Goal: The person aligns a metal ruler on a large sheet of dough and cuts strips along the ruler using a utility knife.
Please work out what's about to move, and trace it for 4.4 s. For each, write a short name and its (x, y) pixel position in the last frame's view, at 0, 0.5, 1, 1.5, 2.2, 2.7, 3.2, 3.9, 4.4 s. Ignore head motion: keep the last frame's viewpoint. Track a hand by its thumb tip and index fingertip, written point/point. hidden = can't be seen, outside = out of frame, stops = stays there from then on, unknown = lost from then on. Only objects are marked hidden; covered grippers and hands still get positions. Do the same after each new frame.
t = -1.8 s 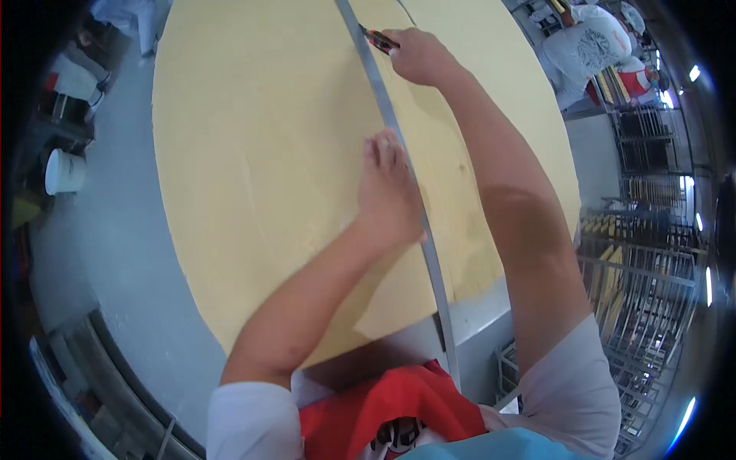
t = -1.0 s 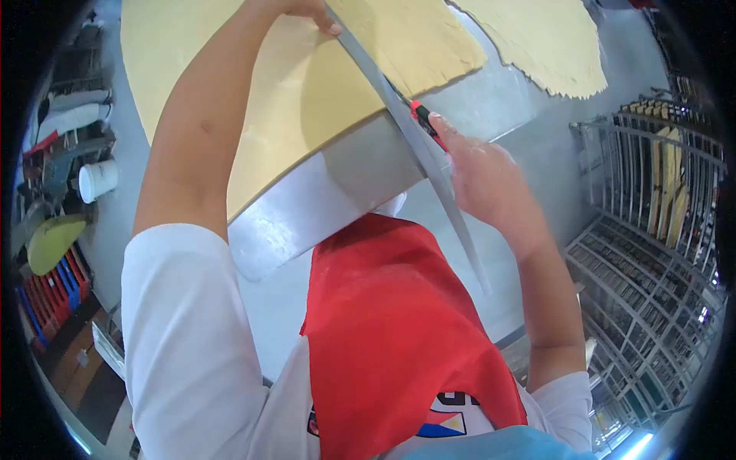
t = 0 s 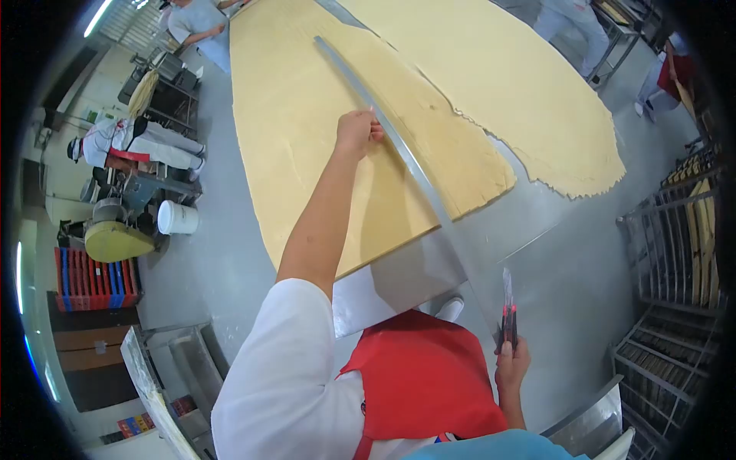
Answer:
long metal ruler: (403, 149) (396, 155) (395, 156) (395, 156) (397, 156) (409, 178) (411, 181) stops
left hand: (373, 108)/(376, 116) (371, 114)/(369, 117) (371, 115)/(368, 118) (370, 116)/(367, 118) (367, 116)/(352, 110) (375, 139)/(353, 93) (384, 141)/(362, 103) (382, 144)/(355, 100) (383, 148)/(363, 110)
right hand: (508, 341)/(506, 339) (495, 340)/(497, 338) stops

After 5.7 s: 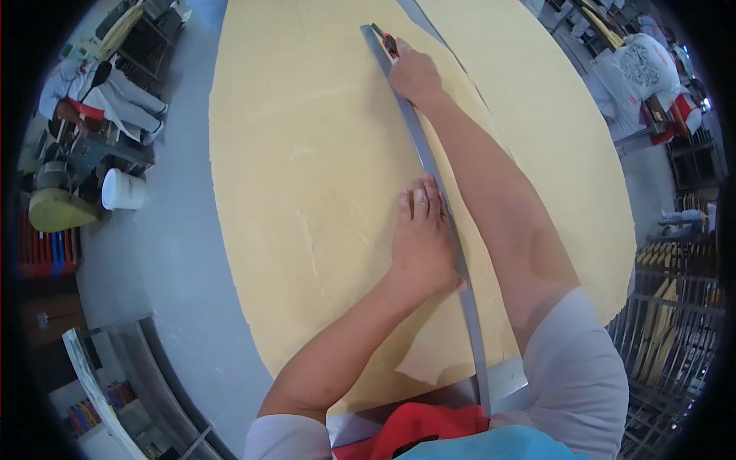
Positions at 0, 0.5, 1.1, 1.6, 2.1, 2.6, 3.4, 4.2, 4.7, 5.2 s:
long metal ruler: (449, 219) (444, 209) (443, 211) (464, 285) (455, 301) (478, 339) (454, 301) (453, 295) stops
red and black utility knife: (389, 44) (378, 32) (411, 83) (491, 315) (499, 394) (510, 430) (481, 428) stops
left hand: (458, 276)/(432, 194) (456, 274)/(431, 192) (453, 279)/(429, 199) (452, 281)/(437, 196) (452, 287)/(450, 235) (454, 292)/(457, 233) (431, 203)/(428, 209) (422, 190)/(418, 197) (421, 188)/(418, 198) (421, 194)/(401, 148)
right hand: (399, 59)/(400, 43) (391, 45)/(386, 36) (432, 91)/(420, 85) (506, 347)/(502, 317) (505, 418)/(506, 397) (504, 449)/(509, 439) (479, 446)/(476, 438) stops

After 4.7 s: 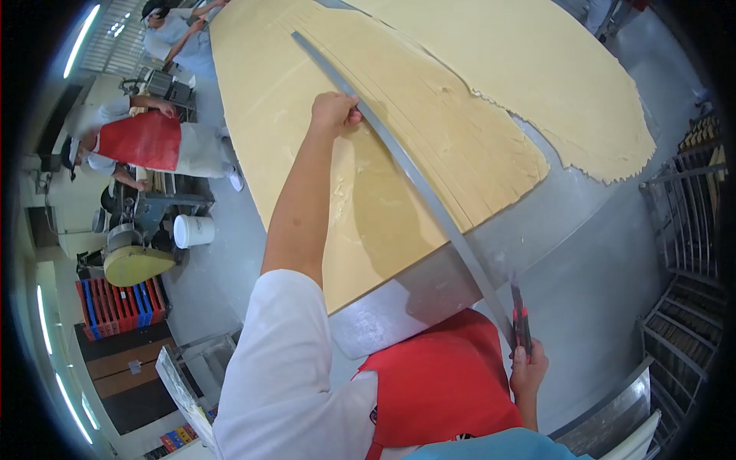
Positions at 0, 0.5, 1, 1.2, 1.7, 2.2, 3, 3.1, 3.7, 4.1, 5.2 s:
long metal ruler: (397, 152) (397, 151) (418, 177) (421, 182) (421, 181) (416, 182) (399, 158) (415, 180) (405, 175) (410, 166) (360, 104)
red and black utility knife: (521, 322) (522, 322) (523, 322) (523, 321) (521, 321) (534, 322) (484, 256) (513, 275) (544, 269) (470, 123) (303, 36)
left hand: (356, 97)/(356, 104) (362, 102)/(339, 83) (380, 136)/(347, 90) (378, 137)/(345, 89) (381, 137)/(351, 92) (383, 146)/(376, 99) (372, 145)/(350, 90) (373, 145)/(353, 91) (377, 144)/(352, 93) (384, 142)/(370, 98) (383, 138)/(344, 92)
right hand: (519, 346)/(521, 342) (521, 346)/(522, 343) (521, 345)/(524, 340) (521, 343)/(523, 337) (519, 343)/(522, 339) (529, 345)/(533, 340) (499, 299)/(500, 277) (518, 310)/(516, 291) (550, 294)/(538, 286) (481, 152)/(485, 129) (312, 39)/(309, 32)

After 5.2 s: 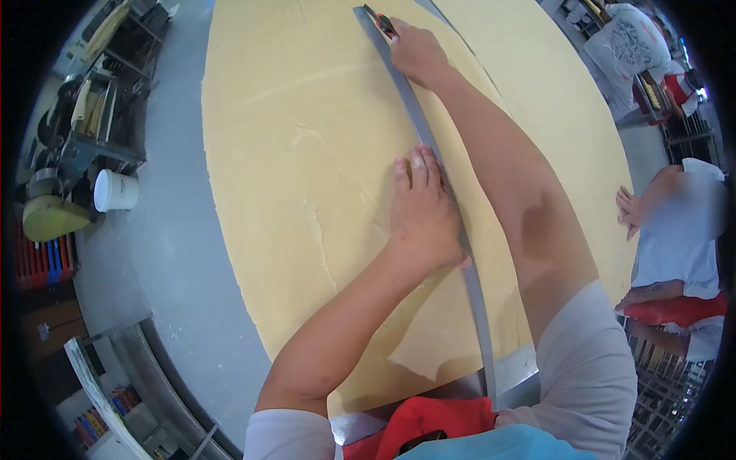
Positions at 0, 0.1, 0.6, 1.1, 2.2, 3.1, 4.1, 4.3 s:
long metal ruler: (449, 193) (450, 193) (446, 193) (468, 270) (443, 276) (452, 259) (469, 289) (462, 265)
red and black utility knife: (384, 24) (382, 23) (381, 23) (480, 217) (518, 427) (533, 412) (510, 401) (506, 400)
left hand: (460, 255)/(432, 162) (460, 253)/(433, 160) (451, 253)/(426, 173) (458, 251)/(430, 170) (435, 241)/(433, 193) (468, 202)/(447, 143) (408, 256)/(377, 244) (436, 251)/(408, 242)
right hand: (397, 37)/(393, 24) (395, 35)/(388, 22) (393, 26)/(399, 31) (498, 243)/(486, 218) (513, 446)/(526, 429) (526, 427)/(524, 417) (508, 417)/(503, 414) (503, 418)/(501, 415)

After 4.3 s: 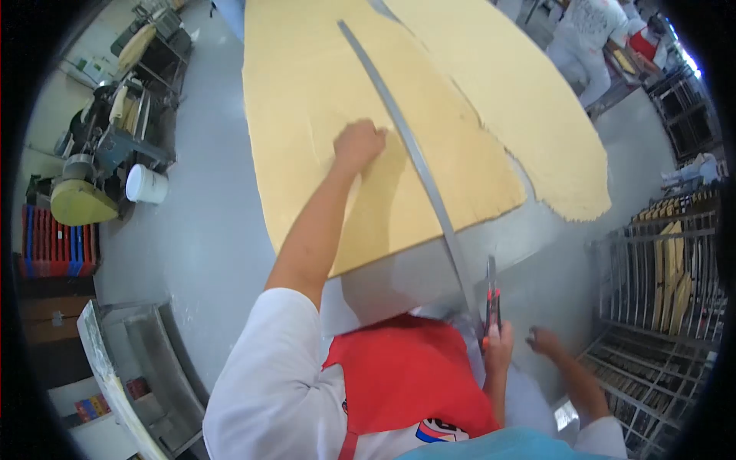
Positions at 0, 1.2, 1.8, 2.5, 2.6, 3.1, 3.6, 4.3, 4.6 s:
long metal ruler: (419, 161) (414, 176) (412, 170) (411, 171) (412, 169) (408, 161) (411, 173) (411, 172) (420, 200)
red and black utility knife: (493, 305) (480, 329) (476, 326) (475, 327) (475, 327) (475, 325) (471, 328) stops
left hand: (384, 131)/(369, 135) (392, 126)/(396, 139) (391, 125)/(394, 138) (390, 126)/(394, 138) (393, 124)/(391, 137) (392, 123)/(377, 93) (391, 122)/(374, 95) (387, 119)/(370, 92) (392, 133)/(377, 96)
right hand: (493, 325)/(492, 326) (480, 348)/(479, 345) (479, 344)/(476, 342) (478, 346)/(476, 344) (478, 346)/(477, 345) (478, 343)/(477, 342) stops

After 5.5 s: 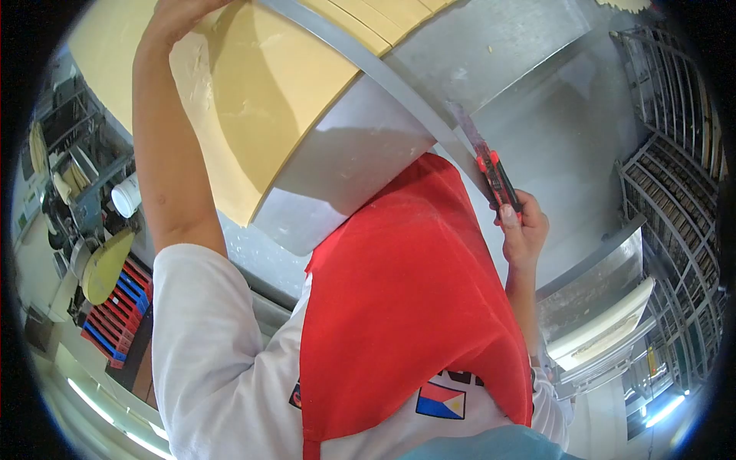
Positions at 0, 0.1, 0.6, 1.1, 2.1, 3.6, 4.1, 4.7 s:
long metal ruler: (320, 28) (320, 26) (304, 35) (302, 21) outside outside (273, 2) (306, 28)
red and black utility knife: (495, 175) (495, 174) (494, 173) (517, 125) hidden hidden hidden (541, 183)
right hand: (504, 203)/(504, 193) (504, 203)/(505, 194) (500, 207)/(506, 190) (532, 192)/(540, 149) unknown

